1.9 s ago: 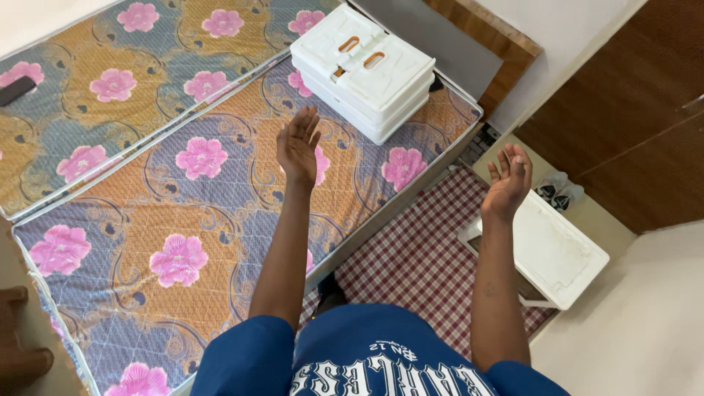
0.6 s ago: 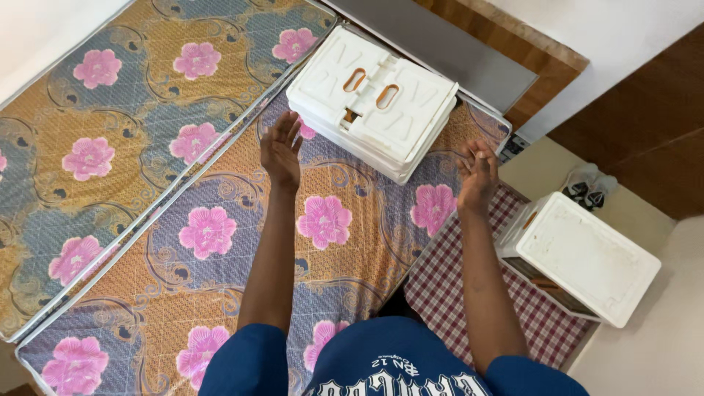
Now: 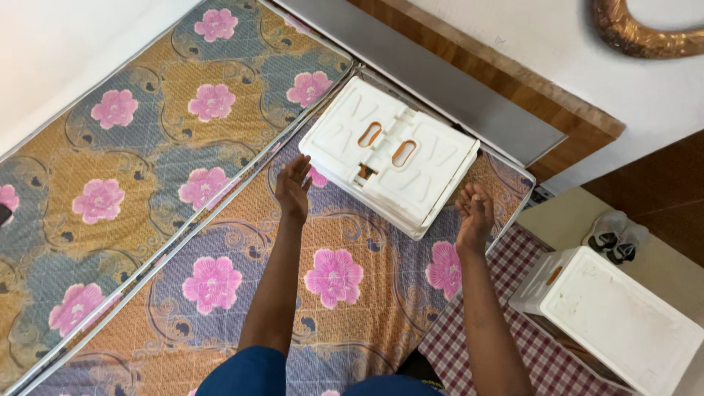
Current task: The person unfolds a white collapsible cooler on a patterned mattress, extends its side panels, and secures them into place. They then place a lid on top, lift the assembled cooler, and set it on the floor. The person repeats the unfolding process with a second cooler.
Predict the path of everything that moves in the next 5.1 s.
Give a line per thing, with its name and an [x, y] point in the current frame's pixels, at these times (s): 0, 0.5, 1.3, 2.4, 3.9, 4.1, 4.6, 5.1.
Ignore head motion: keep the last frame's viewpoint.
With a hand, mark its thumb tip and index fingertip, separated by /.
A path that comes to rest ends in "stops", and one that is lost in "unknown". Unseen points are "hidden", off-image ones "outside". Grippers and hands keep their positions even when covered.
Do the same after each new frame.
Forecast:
white collapsible cooler with orange handles: [388, 146] [388, 146] [379, 157] [374, 161] [360, 161] [352, 180] [325, 234] [282, 269]
left hand: [283, 169]/[301, 155] [291, 151]/[305, 145] [288, 152]/[288, 153] [309, 165]/[292, 155] [259, 212]/[241, 202] [253, 251]/[238, 238] [230, 319]/[219, 315] [207, 372]/[191, 359]
right hand: [478, 196]/[477, 186] [462, 192]/[461, 186] [429, 210]/[441, 205] [420, 198]/[428, 205] [454, 189]/[454, 180] [454, 202]/[455, 189] [438, 247]/[434, 239] [386, 253]/[386, 236]

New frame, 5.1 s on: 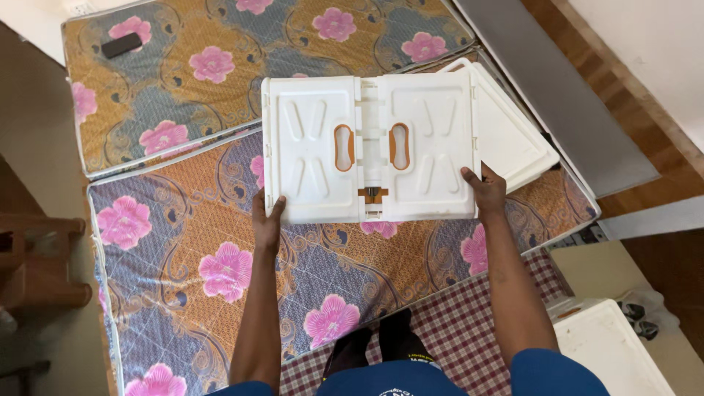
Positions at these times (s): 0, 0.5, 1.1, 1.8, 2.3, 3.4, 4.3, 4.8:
white collapsible cooler with orange handles: [371, 147] [344, 173] [335, 193] [334, 204] [335, 205] [340, 198] stops
left hand: [282, 198]/[270, 187] [278, 227]/[265, 219] [279, 243]/[267, 236] [284, 255]/[273, 249] [290, 257]/[274, 252] [290, 246]/[294, 236] [267, 295]/[282, 274] [260, 321]/[274, 290]
right hand: [462, 169]/[465, 160] [421, 177]/[422, 168] [404, 197]/[403, 183] [399, 204]/[397, 190] [395, 209]/[404, 193] [418, 185]/[409, 185] [431, 232]/[424, 222] [427, 261]/[421, 248]

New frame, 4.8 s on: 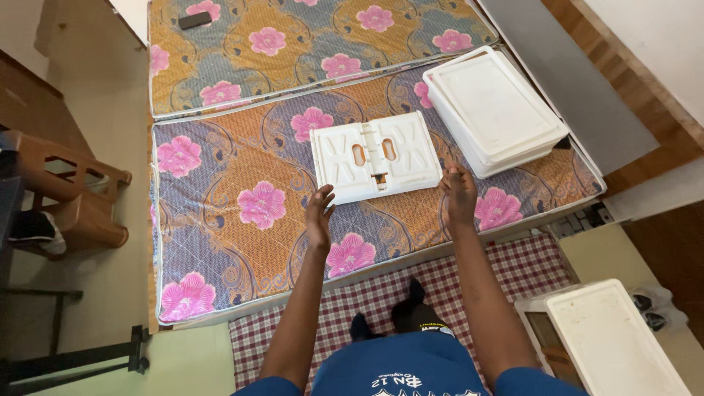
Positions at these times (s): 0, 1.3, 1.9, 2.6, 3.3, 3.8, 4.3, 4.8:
left hand: [319, 194]/[327, 185] [351, 243]/[353, 225] [347, 213]/[348, 200] [340, 192]/[339, 183] [353, 182]/[351, 178] [363, 185]/[355, 183] [377, 195]/[362, 187] [378, 200]/[365, 184]
right hand: [454, 168]/[449, 163] [489, 217]/[493, 205] [473, 190]/[477, 179] [444, 172]/[447, 163] [425, 158]/[427, 150] [406, 172]/[408, 164] [392, 187]/[398, 172] [385, 191]/[385, 174]

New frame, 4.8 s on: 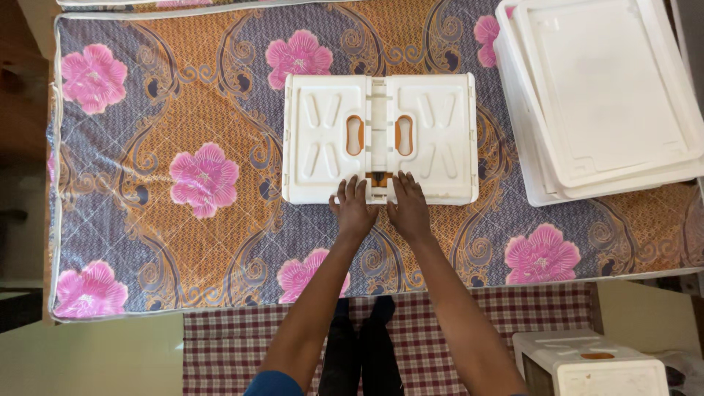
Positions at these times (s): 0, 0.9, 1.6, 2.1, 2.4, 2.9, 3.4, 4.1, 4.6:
white collapsible cooler with orange handles: [380, 139] [379, 144] [381, 143] [388, 144] [392, 149] [387, 143] [392, 140] stops
left hand: [377, 212]/[363, 183] [367, 200]/[370, 180] [369, 204]/[373, 179] [364, 201]/[364, 189] [351, 199]/[352, 189] [319, 189]/[310, 175] [302, 185]/[290, 166] [267, 184]/[259, 166] [275, 185]/[263, 165]
right hand: [389, 204]/[395, 178] [392, 204]/[384, 195] [400, 207]/[393, 191] [413, 209]/[420, 185] [431, 208]/[439, 187] [469, 196]/[487, 179] [495, 191]/[515, 176] [519, 191]/[538, 178] [513, 194]/[534, 179]

